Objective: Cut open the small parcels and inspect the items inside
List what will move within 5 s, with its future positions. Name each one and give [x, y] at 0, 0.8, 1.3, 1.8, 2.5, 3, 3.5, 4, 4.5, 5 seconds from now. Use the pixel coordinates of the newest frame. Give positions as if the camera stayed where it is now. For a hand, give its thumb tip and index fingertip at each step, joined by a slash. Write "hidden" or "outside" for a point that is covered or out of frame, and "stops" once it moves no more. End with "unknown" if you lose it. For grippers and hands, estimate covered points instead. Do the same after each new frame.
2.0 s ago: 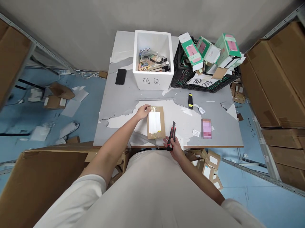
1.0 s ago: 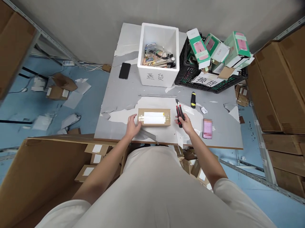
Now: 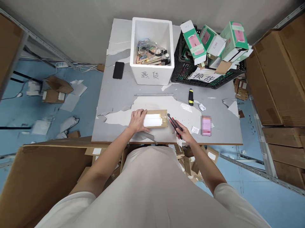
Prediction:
small brown cardboard parcel: [152, 118] [153, 120] [153, 120] [152, 119] [151, 119] [153, 127] [154, 123] [154, 124] [154, 125] [153, 120]
red and black utility knife: [175, 125] [177, 130] [177, 137] [183, 127] [168, 120] [172, 117] [175, 120] [172, 129] [175, 122] [179, 122]
left hand: [149, 131]/[148, 110] [149, 129]/[148, 110] [148, 128]/[148, 110] [149, 129]/[147, 111] [139, 128]/[137, 112] [142, 119]/[142, 114] unknown
right hand: [176, 128]/[176, 119] [178, 133]/[176, 125] [175, 140]/[173, 131] [178, 132]/[181, 130] [164, 129]/[166, 117] [168, 121]/[169, 119] [172, 120]/[173, 119] [167, 135]/[171, 132] [169, 124]/[173, 125] [176, 125]/[177, 122]

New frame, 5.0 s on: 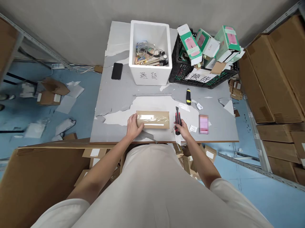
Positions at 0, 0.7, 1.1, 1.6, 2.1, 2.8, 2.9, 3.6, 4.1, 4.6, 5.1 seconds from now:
red and black utility knife: [178, 120] [177, 127] [178, 125] [177, 125] [176, 125] [179, 128] [179, 129] [178, 138] [179, 127] [170, 103] [172, 111]
left hand: [143, 124]/[137, 113] [155, 131]/[153, 111] [155, 129]/[152, 110] [155, 129]/[152, 110] [155, 129]/[152, 110] [154, 129]/[153, 110] [154, 129]/[153, 110] [154, 129]/[154, 110] [142, 113]/[140, 107] [142, 125]/[141, 125] [147, 124]/[143, 119]
right hand: [175, 123]/[175, 121] [178, 131]/[178, 123] [180, 129]/[180, 121] [179, 129]/[178, 121] [178, 129]/[178, 122] [180, 132]/[177, 124] [180, 133]/[177, 125] [179, 143]/[177, 134] [178, 129]/[179, 129] [168, 104]/[170, 104] [169, 114]/[171, 113]

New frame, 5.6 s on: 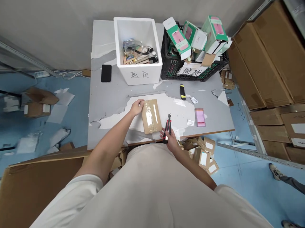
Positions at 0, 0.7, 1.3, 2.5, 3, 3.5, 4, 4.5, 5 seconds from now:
small brown cardboard parcel: [152, 116] [146, 117] [149, 117] [148, 118] [146, 117] [146, 121] [146, 120] stops
red and black utility knife: [168, 128] [168, 108] [171, 119] [175, 123] [154, 115] [138, 119] [148, 117] [174, 115] [179, 114]
left hand: [143, 103]/[144, 101] [137, 127]/[128, 117] [146, 129]/[142, 110] [146, 129]/[142, 110] [145, 132]/[146, 124] [144, 134]/[145, 125] stops
right hand: [166, 130]/[167, 128] [167, 111]/[167, 109] [172, 125]/[171, 115] [177, 127]/[173, 121] [164, 122]/[158, 112] [147, 120]/[137, 118] [157, 117]/[147, 118] [187, 113]/[172, 113] [182, 120]/[183, 114]

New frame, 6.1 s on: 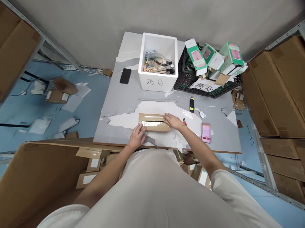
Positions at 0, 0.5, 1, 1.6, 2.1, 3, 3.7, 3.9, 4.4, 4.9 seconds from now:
small brown cardboard parcel: [155, 122] [155, 122] [154, 122] [155, 121] [156, 121] [155, 124] [156, 123] [157, 126] [152, 116] [152, 102]
green and white product box: hidden [154, 120] [154, 120] [154, 120] [154, 120] [154, 120] [156, 122] [158, 122] [160, 113] [164, 131]
left hand: [145, 136]/[147, 127] [144, 137]/[147, 128] [143, 132]/[144, 116] [141, 124]/[145, 121] [152, 129]/[151, 128] [148, 132]/[139, 115] [147, 138]/[147, 129] [143, 134]/[147, 132] [141, 125]/[144, 125] [142, 111]/[146, 104]
right hand: [164, 121]/[163, 118] [165, 109]/[167, 110] [163, 130]/[160, 123] unknown

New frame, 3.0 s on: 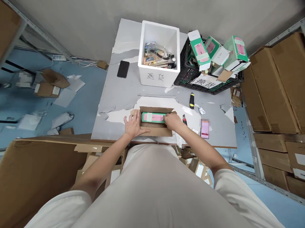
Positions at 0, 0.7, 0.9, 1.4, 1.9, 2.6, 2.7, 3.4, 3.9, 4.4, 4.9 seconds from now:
small brown cardboard parcel: [155, 120] [156, 119] [158, 122] [152, 113] [153, 98] stops
green and white product box: [153, 117] [158, 119] [160, 118] [166, 110] [168, 129] [167, 127] [167, 127] [167, 126] [167, 126] [167, 126] [164, 131]
left hand: [149, 129]/[139, 111] [149, 134]/[148, 126] [144, 130]/[147, 129] [142, 121]/[145, 121] [142, 107]/[147, 100] [159, 128]/[159, 118] [156, 126]/[156, 117] [165, 133]/[162, 117] [163, 133]/[164, 118] [161, 132]/[164, 117] [161, 133]/[165, 119]
right hand: [165, 122]/[165, 120] [145, 122]/[143, 118] [148, 123]/[144, 119] [167, 116]/[167, 106] [168, 134]/[166, 126] [170, 127]/[171, 123] [171, 126]/[172, 123] [169, 120]/[165, 117] [166, 123]/[164, 117] [165, 137]/[164, 134] [161, 131]/[164, 121]

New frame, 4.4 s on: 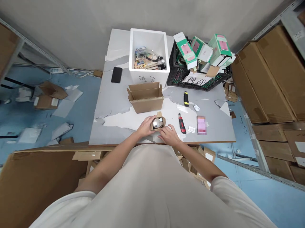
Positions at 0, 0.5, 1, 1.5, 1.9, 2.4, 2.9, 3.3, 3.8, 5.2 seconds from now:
green and white product box: [158, 124] [155, 126] [156, 126] [155, 126] [155, 126] [155, 125] [153, 125] [141, 122] [133, 116] [132, 117]
cream bottle with shiny metal cap: [158, 123] [155, 126] [156, 126] [155, 126] [155, 126] [155, 125] [153, 124] [149, 119] [157, 120] [155, 129]
left hand: [155, 131]/[156, 116] [156, 132]/[158, 118] [157, 133]/[157, 118] [157, 133]/[156, 117] [158, 132]/[155, 117] [157, 132]/[154, 115] [155, 131]/[152, 115] [146, 127]/[138, 110] [136, 124]/[122, 107] [159, 135]/[157, 126]
right hand: [159, 135]/[158, 133] [156, 130]/[157, 120] [157, 130]/[157, 120] [157, 129]/[155, 120] [157, 129]/[155, 120] [157, 130]/[154, 119] [157, 126]/[154, 121] [159, 120]/[156, 112] [166, 123]/[164, 117] [159, 133]/[152, 125]

